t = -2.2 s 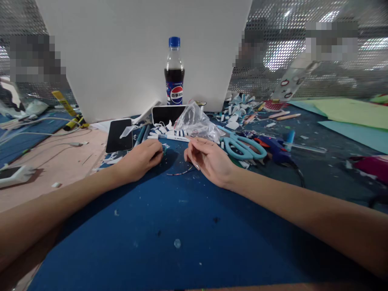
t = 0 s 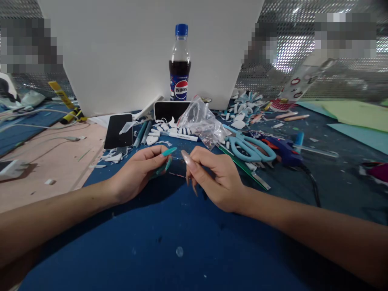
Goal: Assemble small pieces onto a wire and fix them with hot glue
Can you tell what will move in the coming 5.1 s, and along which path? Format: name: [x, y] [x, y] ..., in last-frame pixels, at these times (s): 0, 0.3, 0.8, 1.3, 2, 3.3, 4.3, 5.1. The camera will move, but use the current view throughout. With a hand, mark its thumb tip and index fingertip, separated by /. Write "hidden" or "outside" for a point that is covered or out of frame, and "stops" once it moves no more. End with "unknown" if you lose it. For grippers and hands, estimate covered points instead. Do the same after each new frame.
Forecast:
thin wire strung with small beads: [178, 175] [178, 175] [178, 175] [178, 175] [179, 176] [181, 176] [175, 175] [172, 171]
left hand: [170, 155]/[169, 162] [169, 156]/[167, 163] [171, 155]/[167, 163] [169, 156]/[167, 163] [171, 155]/[168, 163] [176, 157]/[171, 166] [171, 154]/[165, 165] [163, 155]/[159, 168]
right hand: [190, 161]/[196, 185] [189, 161]/[196, 183] [189, 161]/[194, 183] [189, 160]/[194, 184] [189, 162]/[195, 185] [185, 169]/[197, 191] [179, 172]/[191, 189] [175, 172]/[183, 185]

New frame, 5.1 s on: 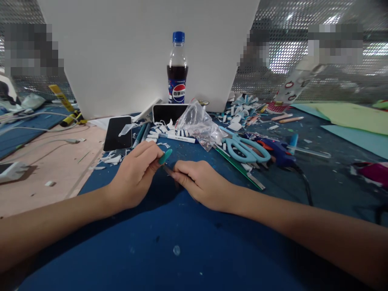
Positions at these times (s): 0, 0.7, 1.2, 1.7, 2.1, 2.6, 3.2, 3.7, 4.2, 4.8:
thin wire strung with small beads: [169, 171] [169, 169] [172, 168] [180, 170] [179, 170] [183, 171] [181, 170] [179, 168] stops
left hand: [160, 157]/[157, 169] [157, 157]/[155, 171] [159, 160]/[161, 171] [163, 157]/[157, 160] [166, 162]/[163, 169] [154, 147]/[151, 156] [167, 160]/[169, 166] [172, 161]/[171, 169] [170, 161]/[169, 171] [174, 162]/[171, 173]
right hand: [172, 173]/[180, 185] [169, 180]/[176, 184] [177, 166]/[184, 185] [181, 155]/[186, 176] [179, 156]/[186, 177] [184, 151]/[189, 174] [187, 162]/[192, 184] [185, 163]/[192, 182] [183, 162]/[192, 182] [181, 167]/[190, 184]

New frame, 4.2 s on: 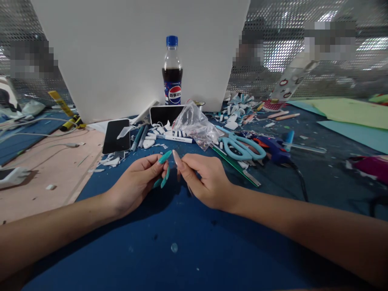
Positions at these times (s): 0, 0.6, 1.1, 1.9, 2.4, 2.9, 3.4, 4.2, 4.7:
thin wire strung with small beads: [174, 167] [173, 169] [173, 171] [170, 166] [171, 168] [173, 172] [174, 175] [192, 176] [194, 178]
left hand: [166, 161]/[165, 170] [169, 162]/[167, 173] [170, 163]/[167, 172] [149, 155]/[146, 168] [162, 178]/[160, 188] [165, 185]/[159, 197] [159, 176]/[153, 188] [158, 155]/[151, 161] [157, 157]/[150, 157]
right hand: [178, 162]/[187, 180] [176, 166]/[186, 183] [174, 171]/[189, 185] [175, 162]/[181, 180] [173, 179]/[181, 189] [181, 185]/[188, 188] [169, 170]/[181, 182] [178, 147]/[188, 164] [178, 147]/[188, 165]

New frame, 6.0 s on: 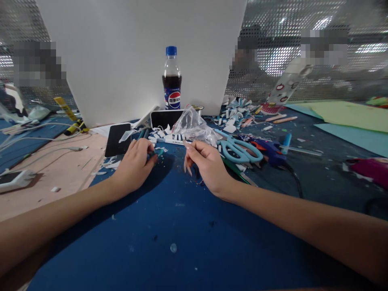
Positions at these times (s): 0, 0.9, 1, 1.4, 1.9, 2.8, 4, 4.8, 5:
thin wire strung with small beads: [196, 182] [198, 180] [198, 180] [197, 180] [197, 180] [180, 179] [179, 179] stops
left hand: [155, 154]/[153, 154] [161, 159]/[155, 166] [160, 159]/[155, 166] [160, 158]/[155, 167] [158, 156]/[153, 164] [167, 162]/[165, 171] stops
right hand: [185, 143]/[192, 161] [189, 139]/[194, 156] [191, 139]/[194, 155] [189, 140]/[192, 156] [188, 140]/[191, 156] [179, 163]/[185, 178] [176, 165]/[183, 178] [172, 167]/[180, 179] [171, 167]/[179, 181]

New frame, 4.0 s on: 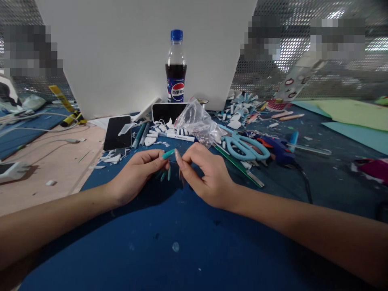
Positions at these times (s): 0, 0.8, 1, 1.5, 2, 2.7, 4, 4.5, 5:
thin wire strung with small beads: [183, 176] [181, 178] [181, 178] [181, 177] [185, 175] [194, 169] [189, 176] [190, 173] [189, 173]
left hand: [171, 157]/[167, 168] [171, 158]/[169, 169] [171, 157]/[167, 170] [163, 151]/[157, 169] [155, 145]/[152, 162] [147, 144]/[147, 161] [161, 150]/[158, 165] [159, 157]/[152, 161] [149, 162]/[151, 165]
right hand: [181, 161]/[187, 175] [176, 163]/[184, 176] [175, 163]/[183, 178] [175, 161]/[186, 178] [179, 154]/[186, 175] [189, 136]/[183, 158] [171, 159]/[180, 173] [176, 151]/[186, 166] [176, 150]/[184, 167]

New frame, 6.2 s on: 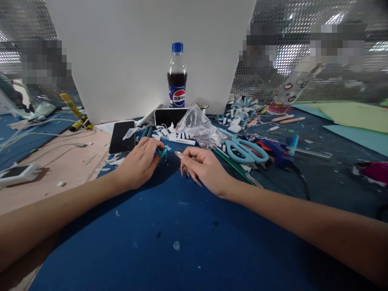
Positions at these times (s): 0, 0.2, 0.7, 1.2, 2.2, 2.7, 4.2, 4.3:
thin wire strung with small beads: [189, 175] [189, 176] [189, 176] [189, 177] [189, 175] [189, 175] [188, 165] [187, 163]
left hand: [159, 155]/[163, 152] [159, 153]/[161, 153] [158, 150]/[155, 152] [164, 154]/[160, 153] [167, 152]/[160, 146] [163, 153]/[158, 154] [121, 123]/[123, 133] [123, 122]/[124, 134]
right hand: [178, 154]/[186, 170] [178, 154]/[186, 170] [179, 155]/[185, 170] [176, 155]/[186, 170] [177, 155]/[186, 171] [178, 154]/[187, 172] [190, 142]/[194, 154] [189, 142]/[192, 154]

